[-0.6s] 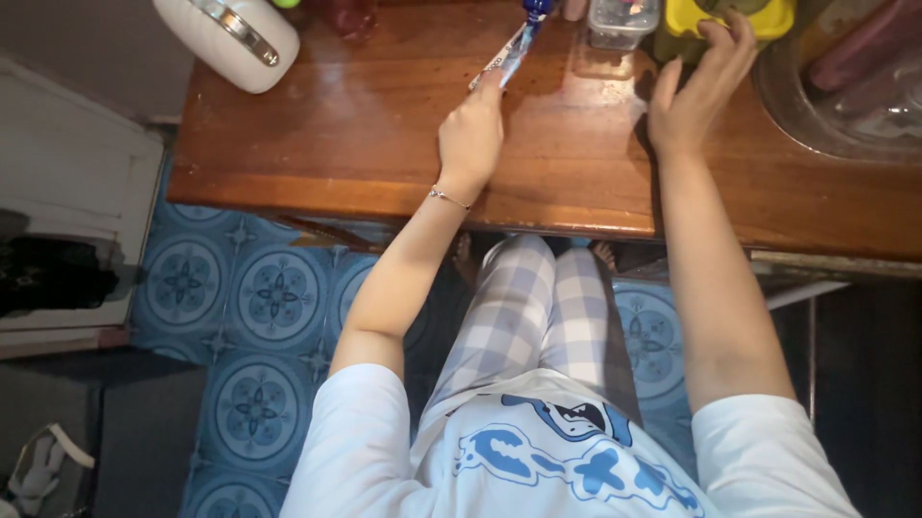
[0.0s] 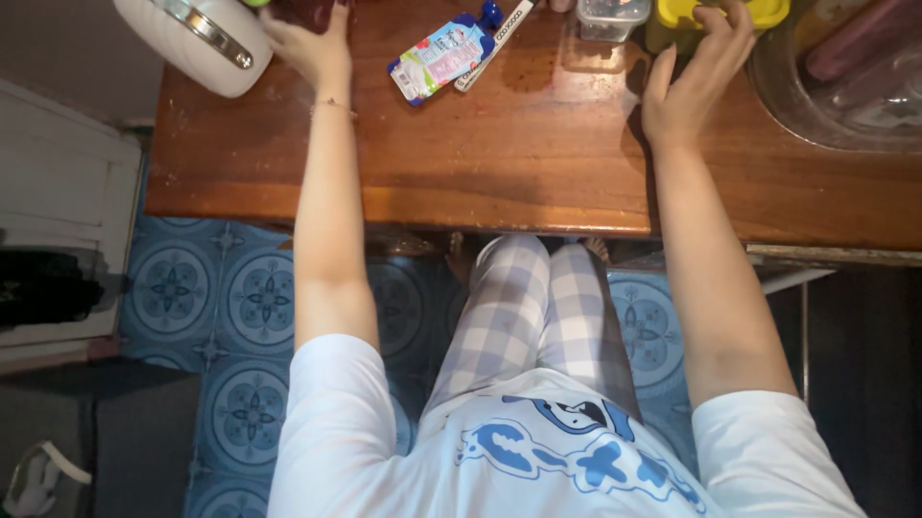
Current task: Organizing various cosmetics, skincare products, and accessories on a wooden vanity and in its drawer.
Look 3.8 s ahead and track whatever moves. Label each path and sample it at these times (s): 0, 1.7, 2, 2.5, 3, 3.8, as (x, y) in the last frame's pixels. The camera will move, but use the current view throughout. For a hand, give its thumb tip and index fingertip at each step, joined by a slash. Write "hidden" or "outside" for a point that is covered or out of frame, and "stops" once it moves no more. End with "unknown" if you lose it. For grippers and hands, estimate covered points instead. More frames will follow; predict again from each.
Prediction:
blue spouted pouch: (441, 58) (441, 58) (441, 58) (441, 58) (441, 58) (448, 217)
white ribbed case with metal handle: (194, 39) (237, 60) (253, 51) (377, 36) (383, 45) (393, 58)
dark red translucent bottle: (307, 13) (503, 15) (503, 15) (503, 15) (503, 15) hidden
left hand: (340, 2)/outside (211, 24)/(194, 32) (274, 25)/(242, 13) (450, 4)/outside unknown
right hand: (670, 52)/(698, 12) (685, 60)/(706, 15) (687, 65)/(708, 19) (681, 60)/(716, 13) (678, 60)/(727, 5) (664, 83)/(691, 35)

